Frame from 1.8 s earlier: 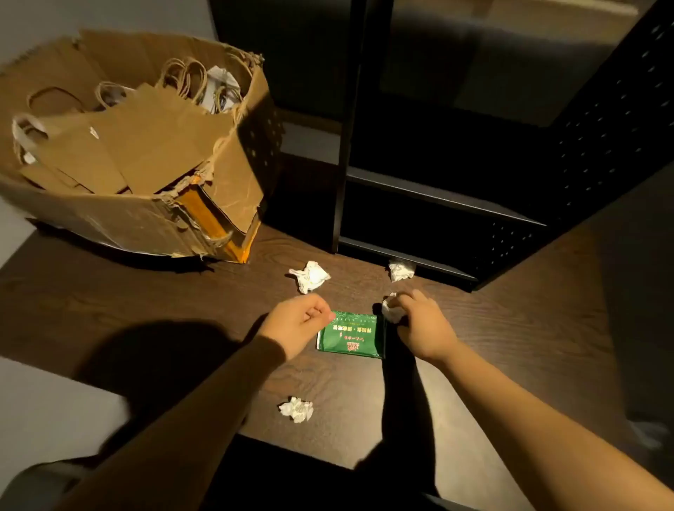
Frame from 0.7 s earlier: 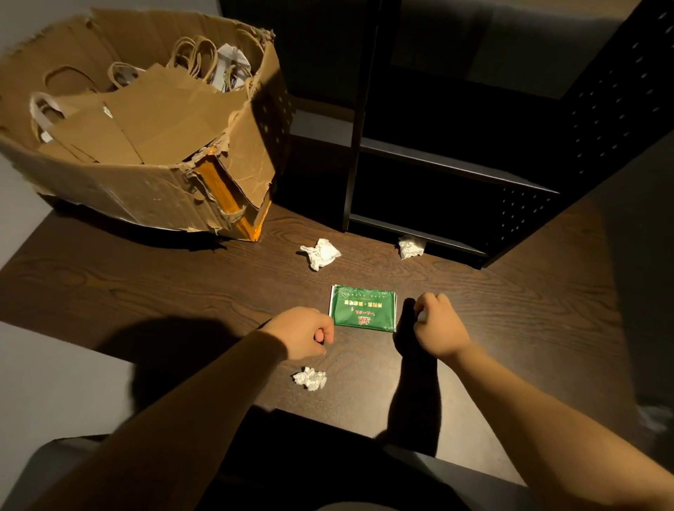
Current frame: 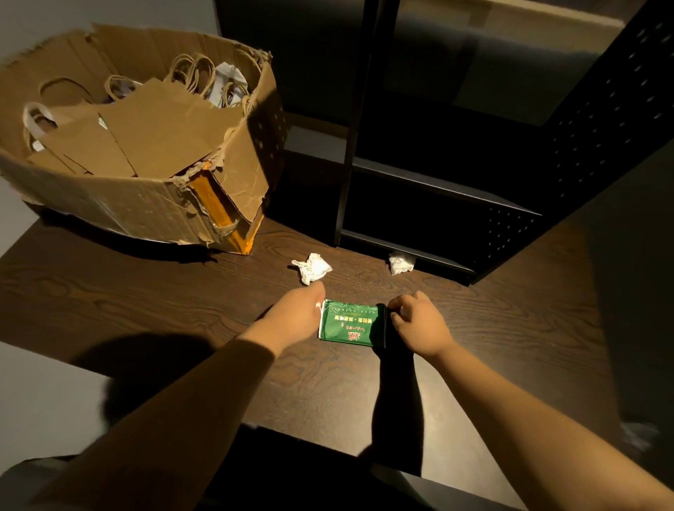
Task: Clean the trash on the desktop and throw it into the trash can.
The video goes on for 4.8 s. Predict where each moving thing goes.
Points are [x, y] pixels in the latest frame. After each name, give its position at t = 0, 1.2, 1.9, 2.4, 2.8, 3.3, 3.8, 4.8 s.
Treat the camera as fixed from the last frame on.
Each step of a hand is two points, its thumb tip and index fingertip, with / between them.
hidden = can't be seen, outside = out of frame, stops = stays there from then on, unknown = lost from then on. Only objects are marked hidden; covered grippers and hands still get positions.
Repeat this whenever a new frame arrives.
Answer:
green wipes packet: [352, 323] [352, 323] [348, 331] [345, 336] [353, 334] [424, 317] [538, 381] outside
crumpled white tissue: [312, 269] [324, 293] [367, 296] [397, 308] [415, 335] [439, 348] [602, 414] outside
crumpled white tissue: [401, 263] [389, 317] hidden hidden hidden hidden hidden hidden
left hand: [316, 305]/[317, 303] [304, 286]/[324, 292] [355, 265]/[373, 283] [361, 304]/[368, 292] [345, 333]/[337, 315] [419, 313]/[428, 310] [566, 374]/[566, 368] outside
right hand: [397, 312]/[391, 304] [389, 298]/[402, 308] [349, 277]/[344, 269] [384, 300]/[380, 298] [393, 311]/[394, 328] [432, 326]/[435, 322] [608, 405]/[608, 383] outside

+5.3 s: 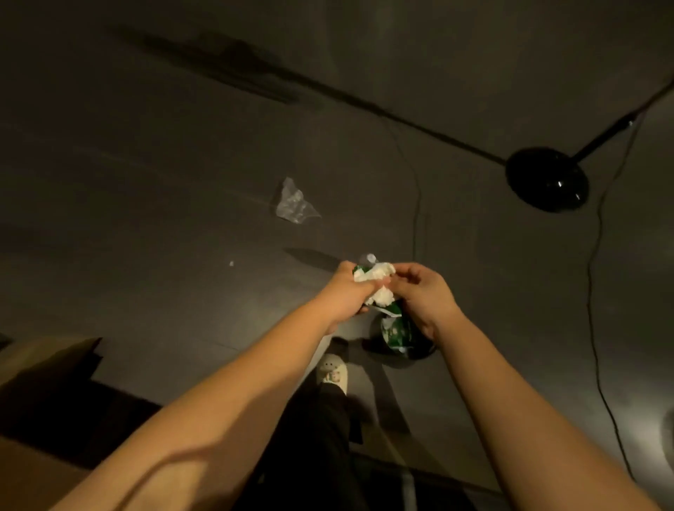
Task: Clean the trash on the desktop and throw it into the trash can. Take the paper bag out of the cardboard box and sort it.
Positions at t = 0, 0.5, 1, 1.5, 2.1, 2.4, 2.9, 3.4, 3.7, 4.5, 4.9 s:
green wipes packet: [388, 308] [401, 318] [392, 329] [392, 329] [392, 329] [392, 329] [392, 329] [392, 329] [392, 329] hidden hidden
crumpled white tissue: [377, 282] [411, 331] [397, 324] [397, 324] [397, 324] [397, 324] [397, 324] [397, 324] [397, 324] hidden hidden
clear plastic bottle: [368, 261] [368, 261] [368, 261] [364, 267] [367, 273] [367, 259] [436, 299] [414, 337] [414, 337] hidden hidden
left hand: [382, 276]/[369, 270] [415, 324]/[405, 311] [403, 319]/[395, 292] [348, 260]/[351, 239] [340, 267]/[342, 255] [343, 267]/[349, 256] [381, 282]/[388, 267] [387, 300]/[391, 266] [378, 281]/[371, 231] unknown
right hand: [382, 284]/[382, 274] [424, 325]/[422, 316] [427, 320]/[429, 313] [370, 268]/[362, 253] [370, 285]/[373, 269] [377, 267]/[375, 257] [444, 310]/[450, 304] [420, 317]/[445, 289] [404, 274]/[439, 235] unknown

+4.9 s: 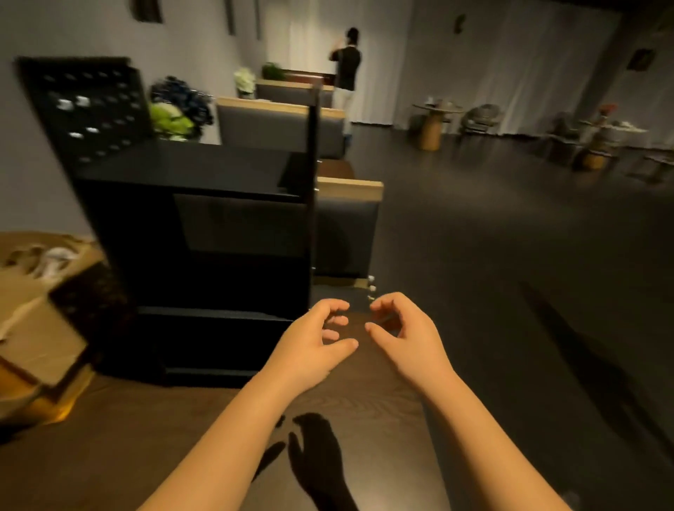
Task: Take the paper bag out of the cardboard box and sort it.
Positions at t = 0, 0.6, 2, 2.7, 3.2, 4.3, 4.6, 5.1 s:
stack of brown paper bags: [21, 295] [21, 295] [21, 295] outside outside outside outside outside
left hand: [357, 339]/[350, 300] [130, 331]/[127, 306] outside outside outside outside outside outside
right hand: [364, 324]/[367, 307] [144, 317]/[138, 305] outside outside/[7, 275] outside/[13, 285] outside outside outside

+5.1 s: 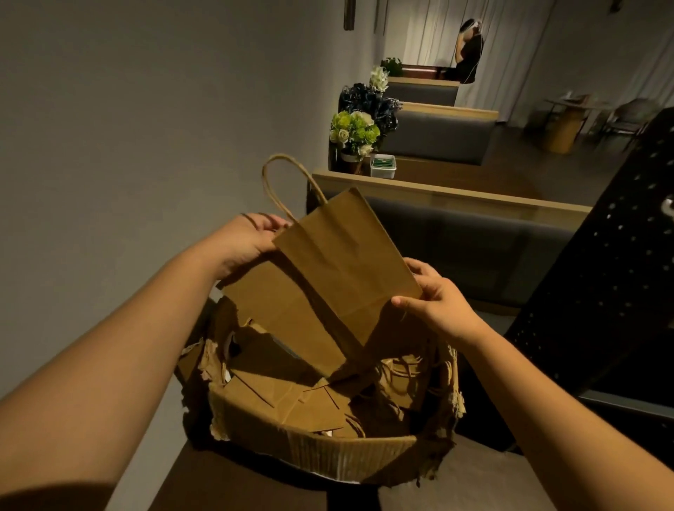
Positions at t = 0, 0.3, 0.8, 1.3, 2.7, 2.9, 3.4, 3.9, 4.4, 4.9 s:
stack of brown paper bags: [342, 282] [347, 283] [381, 279] [341, 289] [387, 313] [383, 308] [401, 280] [587, 320] [559, 445] [543, 481]
left hand: [297, 241]/[300, 237] [310, 264]/[317, 264] [298, 272]/[299, 267] [287, 307]/[278, 305] [300, 370]/[276, 349] [312, 330]/[313, 317] [384, 286]/[363, 262] [533, 317]/[520, 292] [521, 438]/[508, 427] [499, 470]/[478, 428]
right hand: [391, 297]/[385, 291] [381, 301]/[376, 284] [407, 283]/[399, 283] [360, 303]/[365, 301] [399, 335]/[402, 310] [393, 333]/[397, 307] [407, 302]/[429, 267] [580, 330]/[604, 306] [561, 454]/[560, 433] [550, 475]/[559, 457]

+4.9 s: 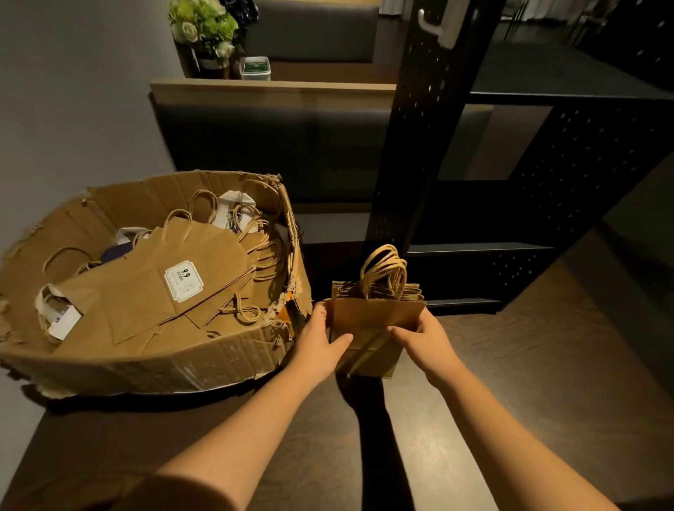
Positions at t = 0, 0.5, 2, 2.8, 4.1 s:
stack of brown paper bags: [374, 329] [371, 334] [349, 428] [340, 390] [340, 390]
stack of brown paper bags: [171, 282] [171, 282] [171, 282] [171, 282] [194, 292]
left hand: [350, 333]/[335, 305] [341, 335]/[336, 344] [324, 388]/[318, 382] [239, 255]/[238, 243] [162, 279]/[149, 283]
right hand: [386, 324]/[390, 307] [392, 332]/[384, 319] [370, 363]/[370, 360] [259, 242]/[254, 246] [228, 253]/[254, 245]

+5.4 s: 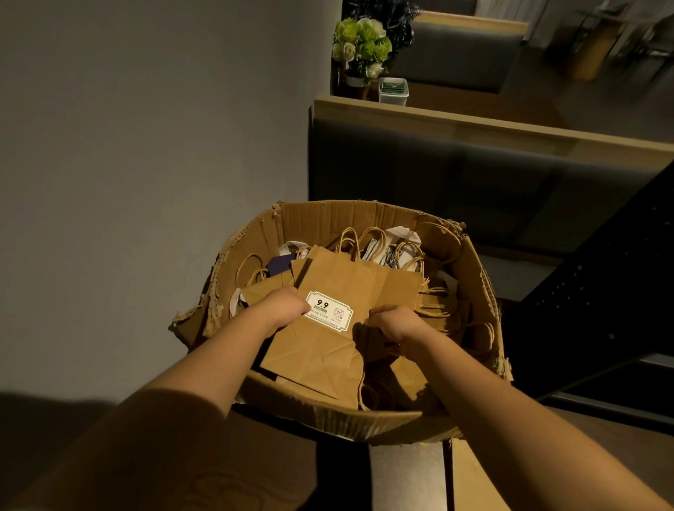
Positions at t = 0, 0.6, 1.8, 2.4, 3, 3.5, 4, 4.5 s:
stack of brown paper bags: [326, 321] [312, 304] [343, 256] [387, 302] [381, 256] [519, 199] [622, 354] [614, 443]
left hand: [309, 308]/[303, 302] [302, 286]/[305, 275] [315, 239]/[311, 215] [385, 278]/[373, 248] [379, 241]/[343, 221] [534, 207]/[473, 169] outside [642, 460]/[621, 469]
right hand: [366, 322]/[367, 315] [364, 311]/[371, 322] [429, 237]/[411, 241] [409, 228]/[380, 215] [407, 253]/[420, 236] [603, 209]/[621, 189] outside outside

